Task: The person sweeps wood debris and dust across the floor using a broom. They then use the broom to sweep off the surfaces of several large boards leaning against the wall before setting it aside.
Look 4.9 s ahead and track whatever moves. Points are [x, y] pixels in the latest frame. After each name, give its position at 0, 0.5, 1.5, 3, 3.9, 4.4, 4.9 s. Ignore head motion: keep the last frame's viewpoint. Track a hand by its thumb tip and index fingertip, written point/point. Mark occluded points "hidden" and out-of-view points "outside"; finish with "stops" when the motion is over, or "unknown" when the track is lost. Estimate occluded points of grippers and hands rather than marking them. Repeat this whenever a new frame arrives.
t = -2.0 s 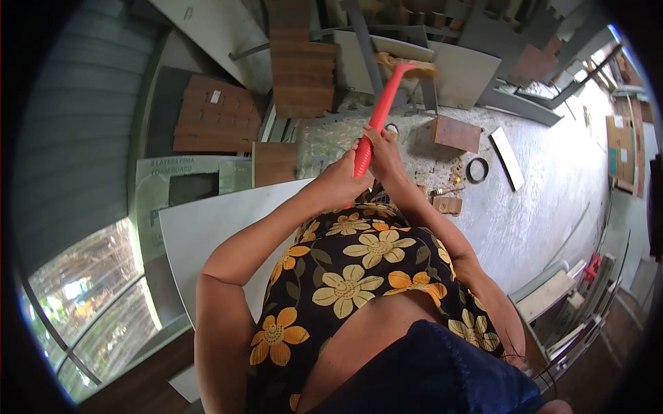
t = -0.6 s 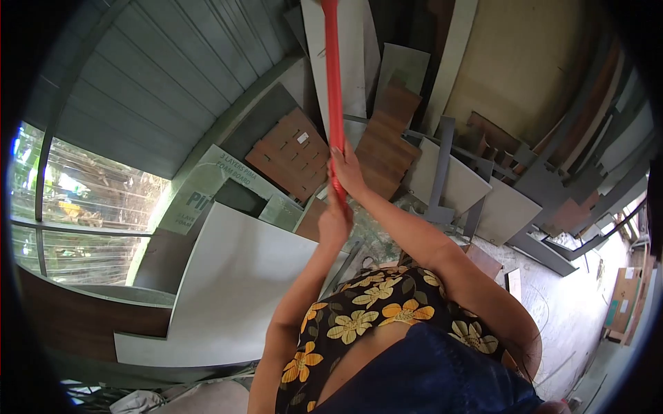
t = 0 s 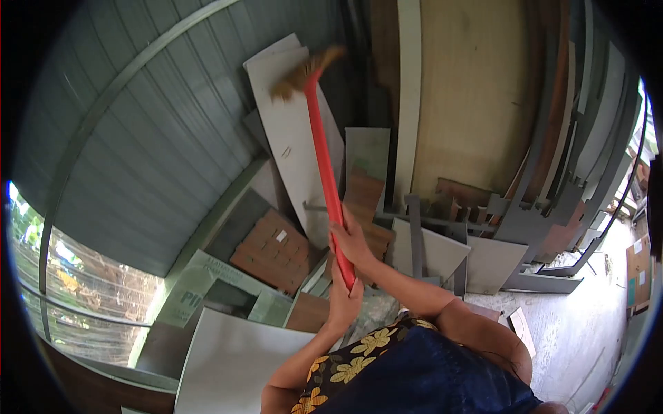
broom with red handle: [322, 155] [429, 42] outside [427, 209] [222, 318] [253, 358] outside
left hand: [359, 278]/[340, 256] [428, 139]/[419, 118] [492, 51]/[484, 40] [373, 290]/[372, 268] [344, 330]/[322, 341] [369, 365]/[351, 375] outside
right hand: [333, 222]/[333, 206] [422, 80]/[420, 77] [484, 12]/[481, 16] [397, 242]/[402, 237] [242, 339]/[237, 337] [270, 370]/[266, 369] outside

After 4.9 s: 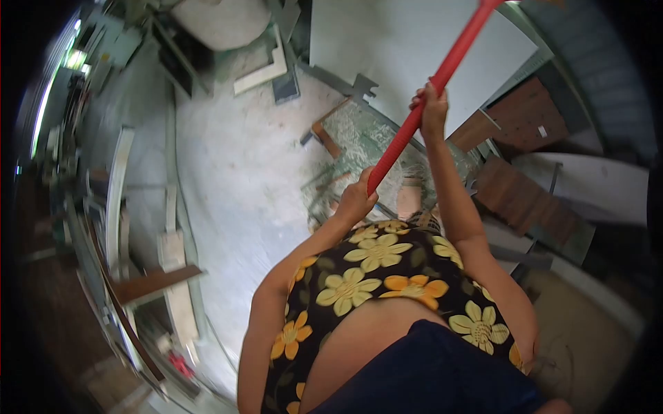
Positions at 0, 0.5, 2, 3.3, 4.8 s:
broom with red handle: [445, 72] [357, 185] outside [232, 1] hidden
left hand: [375, 191]/[372, 167] [297, 214]/[303, 202] [219, 62]/[218, 45] [191, 73]/[195, 58] outside
right hand: [430, 84]/[429, 83] [362, 174]/[362, 175] outside [222, 19]/[230, 17] unknown

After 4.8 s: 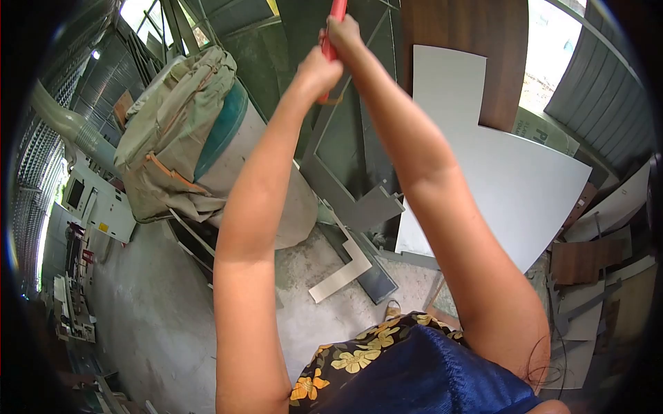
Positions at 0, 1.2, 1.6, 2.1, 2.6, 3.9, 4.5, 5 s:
broom with red handle: [338, 12] [290, 154] [263, 194] [322, 263] [332, 221] [338, 233] [319, 244] [326, 262]
left hand: [337, 60]/[328, 56] [292, 222]/[290, 216] [276, 267]/[273, 260] [318, 330]/[315, 319] [326, 314]/[318, 295] [326, 323]/[322, 309] [321, 317]/[319, 310] [321, 325]/[321, 320]
right hand: [328, 16]/[328, 19] [284, 184]/[290, 183] [263, 229]/[270, 219] [315, 297]/[323, 289] [320, 276]/[334, 260] [324, 290]/[337, 276] [317, 285]/[328, 274] [320, 294]/[327, 289]

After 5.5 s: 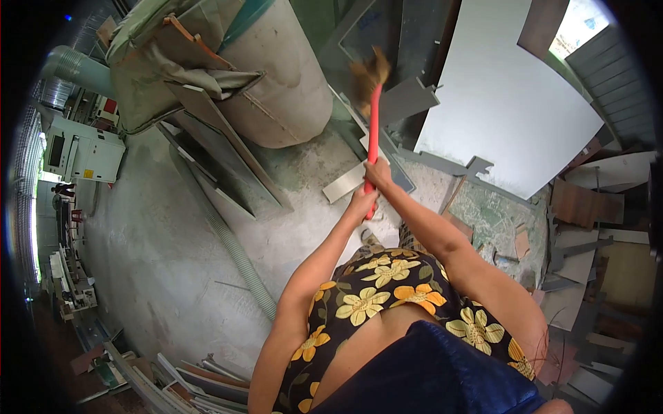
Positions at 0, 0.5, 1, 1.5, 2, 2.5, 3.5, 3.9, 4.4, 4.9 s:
broom with red handle: [374, 132] [328, 47] [348, 36] hidden hidden hidden outside outside [566, 99] [526, 141]
left hand: [377, 191]/[376, 192] [358, 165]/[341, 148] [363, 124]/[359, 119] outside outside unknown
right hand: [363, 162]/[370, 164] [334, 120]/[341, 100] [343, 77]/[343, 79] unknown

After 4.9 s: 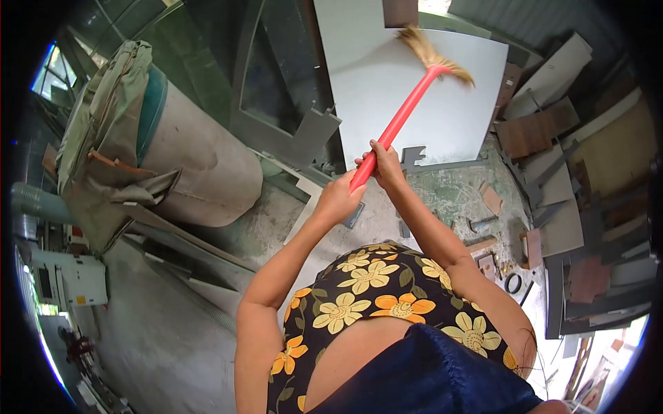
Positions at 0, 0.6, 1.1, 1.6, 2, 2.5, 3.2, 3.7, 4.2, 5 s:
broom with red handle: [402, 116] [430, 138] [471, 223] [445, 204] [474, 207] [501, 217] [499, 205] [480, 205] [495, 224] [475, 227]
flat tan board scrap: [491, 199] [491, 199] [491, 199] [491, 199] [491, 199] [491, 199] [498, 203] [516, 218] stops
left hand: [364, 187]/[358, 172] [426, 224]/[420, 199] [392, 254]/[383, 249] [463, 244]/[459, 242] [469, 251]/[465, 243] [500, 241]/[497, 239] [502, 227]/[498, 224] [502, 246]/[495, 243] [491, 268]/[489, 261] [475, 272]/[473, 269]
right hand: [372, 142]/[374, 145] [435, 159]/[436, 164] [469, 240]/[469, 249] [441, 215]/[440, 217] [462, 221]/[462, 222] [487, 226]/[486, 228] [491, 208]/[490, 211] [480, 222]/[478, 224] [481, 240]/[481, 241] [465, 235]/[465, 236]

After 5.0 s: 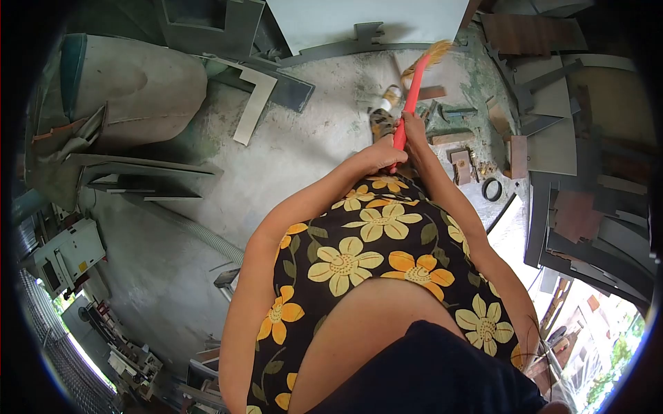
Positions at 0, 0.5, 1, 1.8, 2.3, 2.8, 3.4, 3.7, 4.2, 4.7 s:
broom with red handle: [411, 99] [349, 91] [408, 115] [392, 131] [387, 108] [389, 107] [377, 128] [380, 129] [430, 139] [438, 152]
small gray L-shaped offcut: [371, 105] [371, 105] [371, 105] [371, 105] [371, 105] [363, 77] stops
long gray-green strip: [421, 112] [421, 112] [420, 126] [373, 59] stops
thin brown wood stick: [417, 121] [417, 121] hidden hidden hidden [392, 84] [409, 86] stops
left hand: [405, 160]/[403, 154] [385, 135]/[379, 133] [388, 178]/[390, 169] [396, 188]/[394, 183] [389, 179]/[387, 164] [388, 176]/[385, 162] [412, 173]/[409, 176] [417, 181]/[414, 182] [421, 192]/[419, 185] [425, 192]/[424, 186]
right hand: [402, 111]/[403, 112] [352, 104]/[354, 106] [387, 138]/[392, 139] [381, 145]/[382, 146] [373, 124]/[376, 124] [371, 124]/[376, 123] [372, 147]/[372, 153] [378, 149]/[378, 155] [413, 147]/[413, 150] [421, 154]/[420, 157]

